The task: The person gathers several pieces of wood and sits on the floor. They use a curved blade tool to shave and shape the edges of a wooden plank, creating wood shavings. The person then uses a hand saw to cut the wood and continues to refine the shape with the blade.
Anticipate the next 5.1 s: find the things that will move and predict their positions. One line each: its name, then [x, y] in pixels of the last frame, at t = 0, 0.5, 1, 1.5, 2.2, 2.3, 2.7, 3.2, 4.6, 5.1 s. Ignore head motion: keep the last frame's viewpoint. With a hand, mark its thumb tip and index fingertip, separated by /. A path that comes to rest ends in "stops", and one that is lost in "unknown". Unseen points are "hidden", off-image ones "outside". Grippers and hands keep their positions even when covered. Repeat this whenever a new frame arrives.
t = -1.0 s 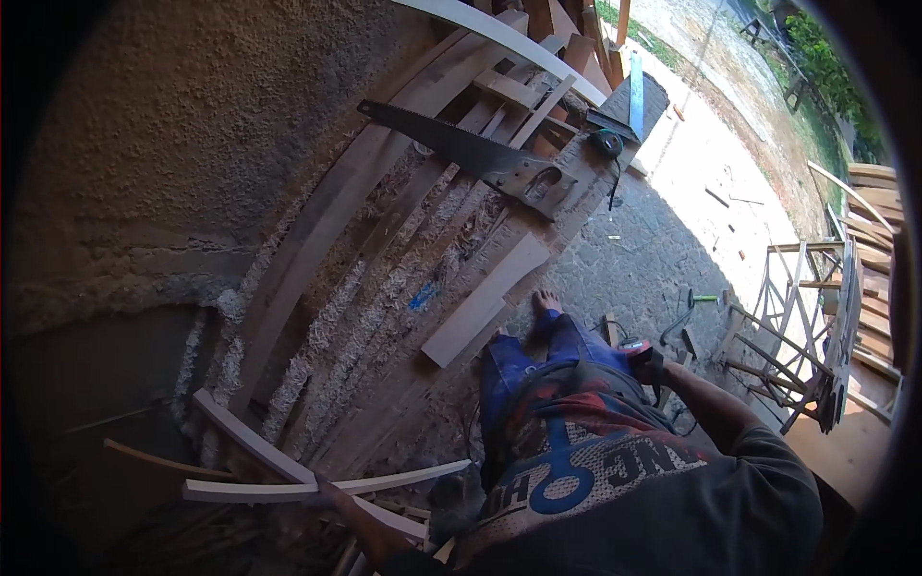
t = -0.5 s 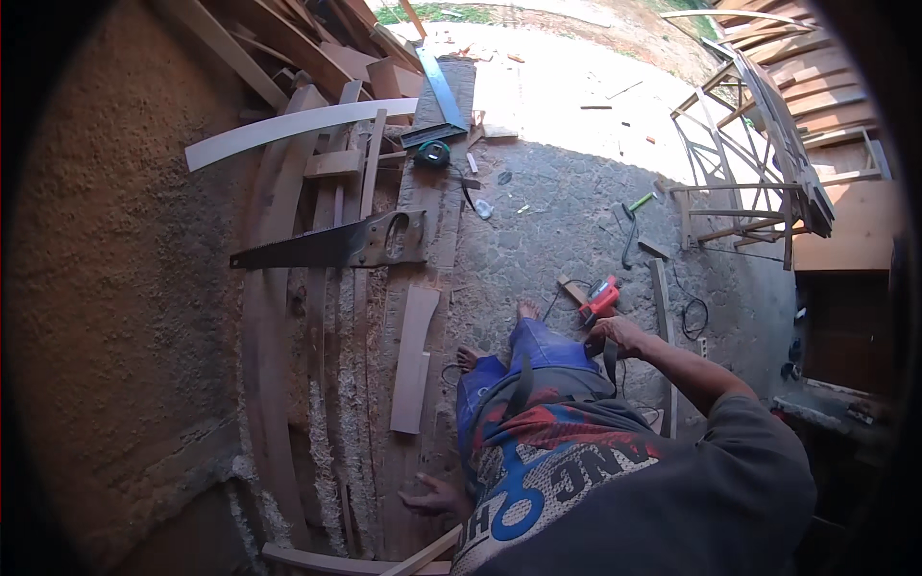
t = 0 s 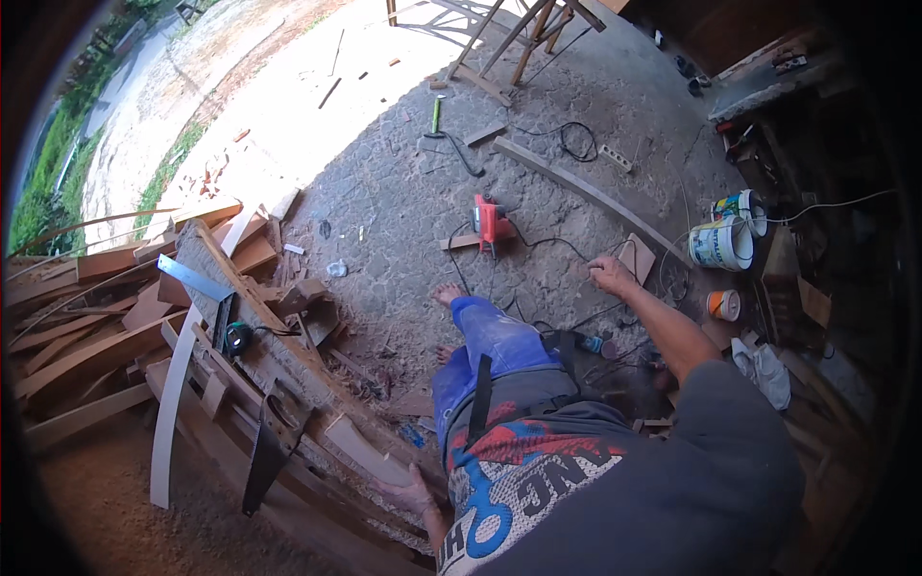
wooden frame bow saw: [511, 39] [511, 39] [511, 39] [511, 39] [531, 48] [530, 48] [493, 69] [444, 73] [423, 248] [382, 259]
left hand: [412, 467]/[372, 480] [398, 447]/[360, 454] [374, 365]/[364, 360] [376, 290]/[399, 295] [346, 168]/[353, 179] [343, 175]/[351, 186] [360, 254]/[367, 263] [381, 381]/[374, 387] [488, 430]/[474, 429] [488, 466]/[477, 464]
right hand: [591, 274]/[587, 270] [591, 371]/[588, 367] [566, 300]/[563, 297] [571, 170]/[568, 170] [577, 22]/[586, 13] [572, 23]/[582, 15] [535, 64]/[538, 56] [492, 63]/[507, 62] [455, 306]/[461, 292] [425, 318]/[405, 279]

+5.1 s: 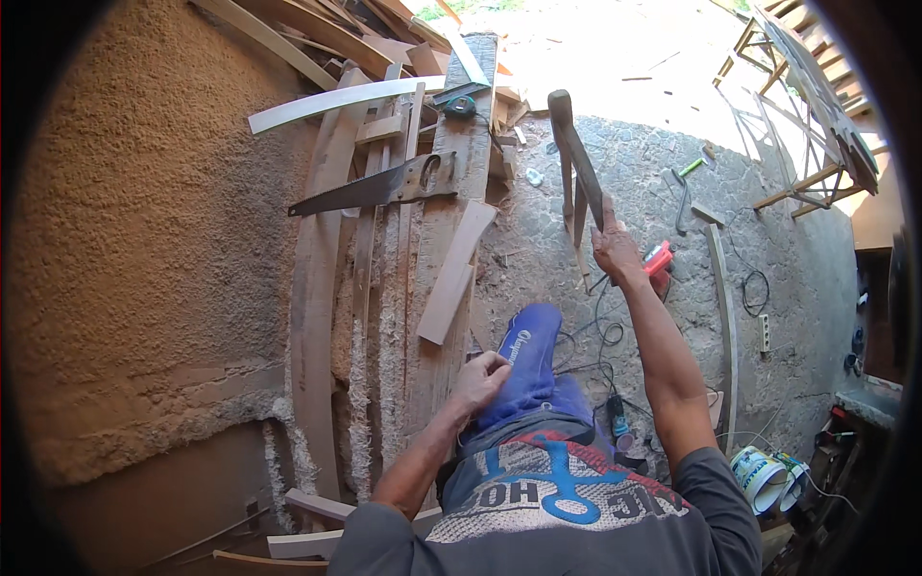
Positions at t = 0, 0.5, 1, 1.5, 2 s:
wooden frame bow saw: [581, 194] [573, 167] [570, 158] [574, 131] [570, 125]
short curved notched wooden plank: [455, 274] [457, 259] [469, 242] [493, 231] [508, 221]
left hand: [506, 373]/[498, 365] [446, 308]/[423, 269] [449, 295]/[433, 261] [474, 267]/[477, 239] [474, 278]/[477, 249]
right hand: [596, 230]/[611, 194] [587, 210]/[595, 172] [583, 201]/[594, 166] [606, 146]/[615, 115] [616, 212]/[630, 173]

